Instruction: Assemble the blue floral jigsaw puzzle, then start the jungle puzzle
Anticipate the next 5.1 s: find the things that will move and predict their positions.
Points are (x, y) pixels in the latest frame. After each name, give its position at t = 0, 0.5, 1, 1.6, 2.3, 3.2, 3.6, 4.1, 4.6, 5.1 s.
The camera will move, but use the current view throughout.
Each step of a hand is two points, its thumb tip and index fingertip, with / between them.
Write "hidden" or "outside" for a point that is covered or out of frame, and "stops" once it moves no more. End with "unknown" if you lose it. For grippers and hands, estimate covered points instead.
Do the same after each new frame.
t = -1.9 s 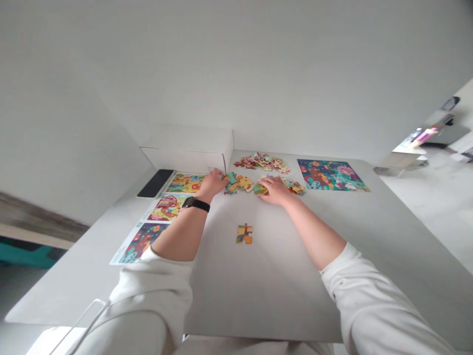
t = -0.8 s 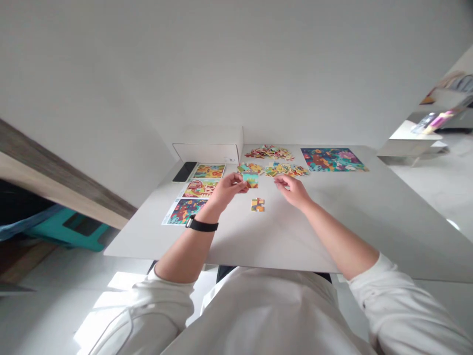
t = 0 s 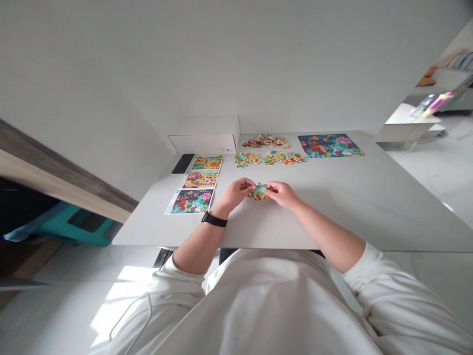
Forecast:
teal corner puzzle piece with red and yellow leaves: (259, 192) (236, 177) (252, 190) (258, 206) stops
left hand: (258, 186)/(253, 186) (232, 169)/(228, 175) (249, 185)/(245, 187) (255, 202)/(253, 202) (251, 198)/(252, 198) (250, 194)/(254, 193) (244, 185)/(248, 183) (230, 161)/(230, 160) (238, 162)/(236, 155) (243, 154)/(239, 154)
right hand: (262, 190)/(266, 193) (264, 194)/(260, 186) (263, 193)/(259, 184) (264, 191)/(260, 187) (266, 191)/(258, 187) (263, 195)/(259, 195) (263, 194)/(258, 193) (264, 193)/(259, 188) (265, 193)/(261, 187) (271, 185)/(266, 178)

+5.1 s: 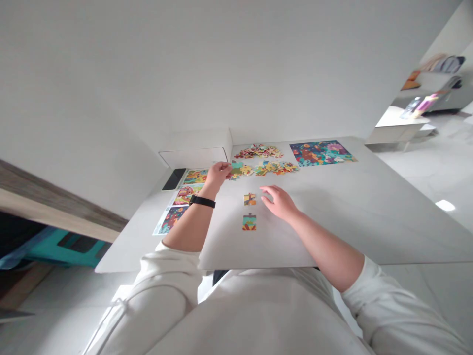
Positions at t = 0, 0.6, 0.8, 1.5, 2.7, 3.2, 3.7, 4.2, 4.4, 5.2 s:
teal and green edge puzzle piece: (234, 172) (260, 197) (260, 197) (262, 217) (262, 222) stops
left hand: (234, 166)/(230, 167) (254, 194)/(253, 199) (254, 194)/(254, 198) (254, 208)/(253, 211) (254, 220)/(252, 215) (254, 219)/(252, 215) (255, 221)/(250, 215) (252, 218)/(250, 214) (241, 189)/(239, 194) (232, 177)/(233, 172)
right hand: (263, 197)/(258, 190) (262, 194)/(268, 198) (262, 194)/(268, 198) (261, 216)/(264, 211) (263, 218)/(263, 216) (264, 220)/(263, 215) (264, 218)/(263, 213) (267, 218)/(265, 216) (263, 214)/(262, 211) (268, 197)/(264, 193)

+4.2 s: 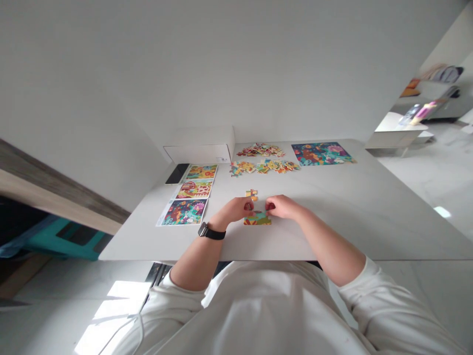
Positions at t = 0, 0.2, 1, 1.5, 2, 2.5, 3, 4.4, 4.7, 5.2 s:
yellow, blue and gray puzzle piece: hidden hidden (236, 171) (232, 167) (250, 183) (257, 190) (258, 189) (255, 202) (254, 204) (252, 206)
left hand: (253, 214)/(252, 210) (244, 186)/(242, 191) (234, 174)/(235, 170) (231, 166)/(229, 165) (248, 183)/(242, 187) (254, 189)/(249, 195) (252, 189)/(247, 193) (249, 202)/(249, 197) (247, 204)/(247, 198) (246, 205)/(246, 199)
right hand: (267, 215)/(266, 213) (264, 210)/(263, 208) (269, 194)/(265, 190) (270, 194)/(266, 191) (266, 190)/(264, 191) (263, 192)/(266, 198) (265, 190)/(267, 197) (262, 203)/(256, 197) (261, 205)/(254, 200) (259, 207)/(255, 206)

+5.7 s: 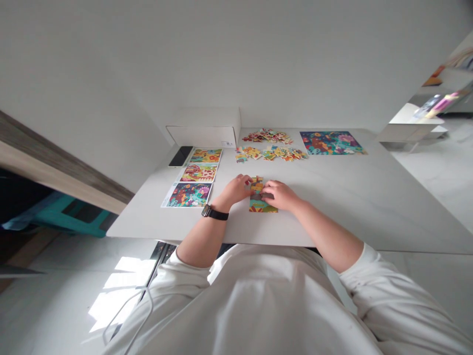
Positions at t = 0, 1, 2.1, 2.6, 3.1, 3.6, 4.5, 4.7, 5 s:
left hand: (251, 192)/(252, 184) (254, 195)/(256, 188) (254, 194)/(256, 187) (255, 207)/(259, 188) (254, 204)/(259, 187) (244, 140)/(242, 146) (248, 156)/(247, 146) (243, 153)/(240, 145) (249, 159)/(247, 149)
right hand: (262, 199)/(259, 196) (266, 219)/(258, 200) (265, 214)/(258, 200) (265, 213)/(258, 199) (267, 210)/(259, 198) (273, 160)/(268, 150) (259, 166)/(256, 162) stops

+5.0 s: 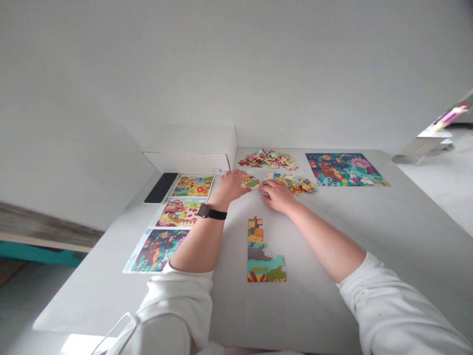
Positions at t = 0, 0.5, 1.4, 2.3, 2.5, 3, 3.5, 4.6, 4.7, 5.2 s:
green treetop puzzle piece: (253, 183) (257, 175) (264, 192) (264, 188) (261, 192) (258, 202) (257, 206) stops
left hand: (247, 189)/(245, 176) (254, 183)/(257, 169) (262, 187)/(262, 186) (251, 178)/(249, 187) (257, 185)/(253, 184) (252, 197)/(249, 198) (251, 202)/(248, 205) (252, 211)/(251, 203) (253, 214)/(251, 204) (252, 217)/(251, 204)
right hand: (261, 196)/(257, 190) (267, 182)/(266, 175) (269, 188)/(270, 189) (270, 192)/(273, 195) (267, 195)/(270, 199) (266, 203)/(263, 195) (264, 211)/(259, 202) (265, 209)/(261, 203) (263, 211)/(262, 204) (260, 215)/(263, 210)

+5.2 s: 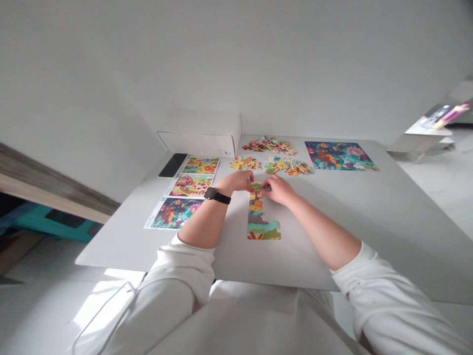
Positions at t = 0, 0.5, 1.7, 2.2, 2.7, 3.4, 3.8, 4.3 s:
yellow patterned puzzle piece: hidden hidden hidden hidden (227, 163) (223, 158) (222, 154) (238, 157)
teal and pink puzzle piece: hidden hidden hidden hidden (242, 160) (242, 162) (241, 156) (276, 146)
left hand: (253, 194)/(252, 183) (251, 193)/(251, 183) (240, 168)/(239, 161) (235, 170)/(232, 166) (228, 165)/(226, 158) (225, 161)/(219, 153) (225, 157)/(217, 149) (239, 164)/(235, 151)
right hand: (260, 193)/(263, 189) (260, 193)/(262, 188) (262, 190)/(261, 185) (264, 174)/(262, 172) (250, 170)/(247, 167) (244, 167)/(244, 160) (245, 159)/(244, 155) (278, 142)/(282, 146)

